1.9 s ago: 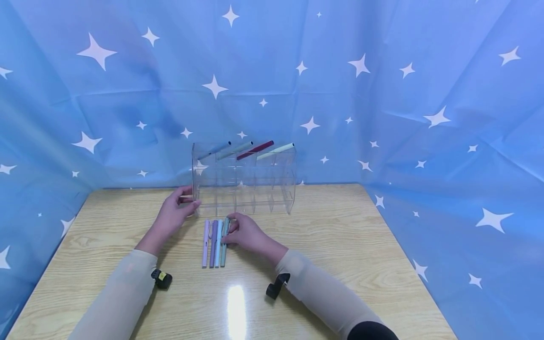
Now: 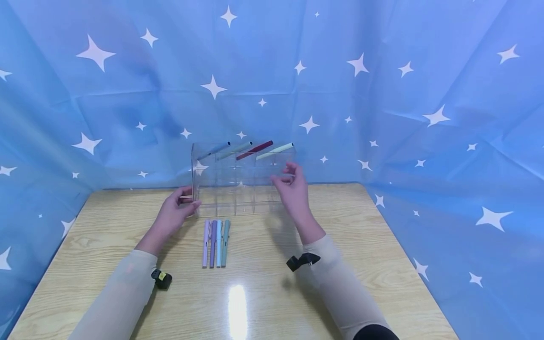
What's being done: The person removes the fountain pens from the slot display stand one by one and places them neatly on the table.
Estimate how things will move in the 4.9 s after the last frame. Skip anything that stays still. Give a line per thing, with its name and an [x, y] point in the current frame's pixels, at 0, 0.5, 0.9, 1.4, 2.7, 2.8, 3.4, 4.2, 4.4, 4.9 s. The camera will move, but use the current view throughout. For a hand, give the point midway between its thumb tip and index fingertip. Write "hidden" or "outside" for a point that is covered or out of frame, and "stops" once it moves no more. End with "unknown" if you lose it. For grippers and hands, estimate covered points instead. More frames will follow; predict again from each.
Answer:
pale mint fountain pen: [275, 151] [275, 151] [274, 152] [273, 151] [292, 151] [290, 154] [272, 180] [244, 221] [238, 230] [233, 241]
right hand: [284, 170] [292, 147] [285, 147] [280, 147] [298, 146] [296, 149] [282, 166] [251, 206] [243, 216] [236, 227]

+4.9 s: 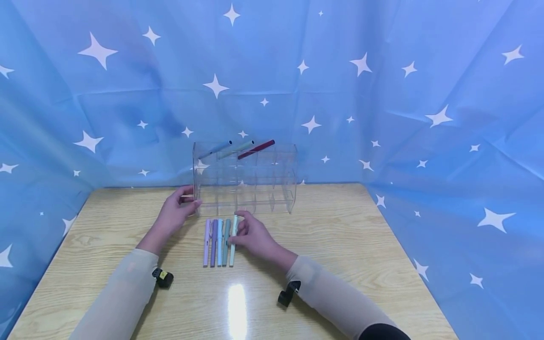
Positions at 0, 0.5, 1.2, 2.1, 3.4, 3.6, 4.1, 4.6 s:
right hand: [238, 227] [236, 229] [236, 228] [240, 220] [266, 146] [264, 147] stops

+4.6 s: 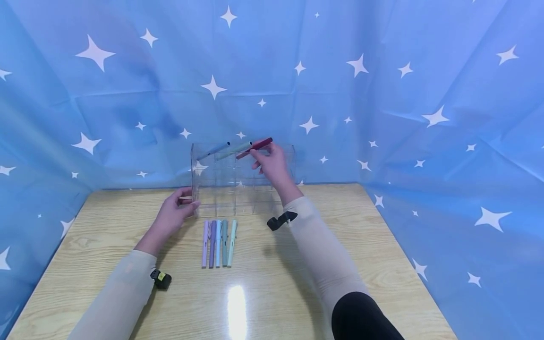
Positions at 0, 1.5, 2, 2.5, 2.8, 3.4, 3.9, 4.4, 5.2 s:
dark red fountain pen: [254, 148] [269, 170] [260, 190] [251, 212] [247, 223] [242, 236] [239, 242] stops
right hand: [258, 147] [283, 156] [270, 175] [258, 197] [252, 208] [248, 223] [245, 229] stops

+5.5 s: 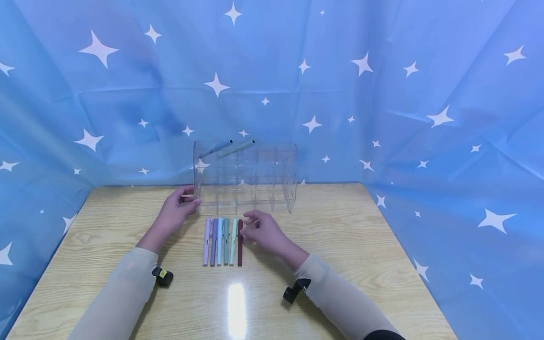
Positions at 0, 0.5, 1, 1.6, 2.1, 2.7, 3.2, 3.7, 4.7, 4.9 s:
muted teal fountain pen: [236, 149] [236, 149] [236, 149] [237, 149] [235, 149] [236, 148] [251, 141] [254, 156] [256, 189] [256, 195]
right hand: [248, 224] [254, 195] [259, 154] [247, 145] [241, 147] [240, 146] [254, 139] [257, 153] [262, 182] [265, 181]

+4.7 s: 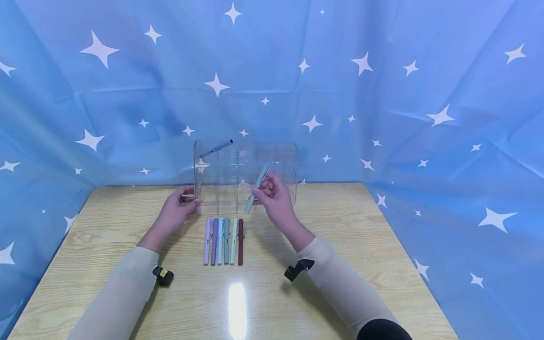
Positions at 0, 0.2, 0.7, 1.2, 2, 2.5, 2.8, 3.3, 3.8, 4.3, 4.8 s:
muted teal fountain pen: [257, 189] [256, 195] [255, 207] [249, 226] [247, 240] stops
right hand: [262, 181] [266, 180] [263, 192] [256, 212] [251, 227] [250, 229] [250, 228] [253, 228] [254, 220] [249, 189] [238, 149]

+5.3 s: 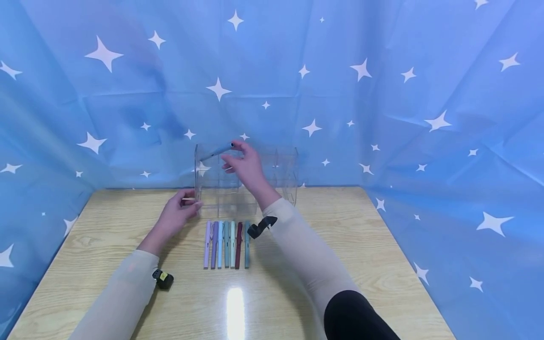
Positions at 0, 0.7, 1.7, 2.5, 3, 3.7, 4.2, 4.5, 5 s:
blue fountain pen: [218, 151] [215, 151] [228, 141] [244, 159] [248, 180] [257, 212] [255, 223] [255, 231] [256, 242]
right hand: [232, 148] [219, 150] [233, 136] [247, 149] [258, 167] [265, 198] [261, 209] [260, 217] [260, 227]

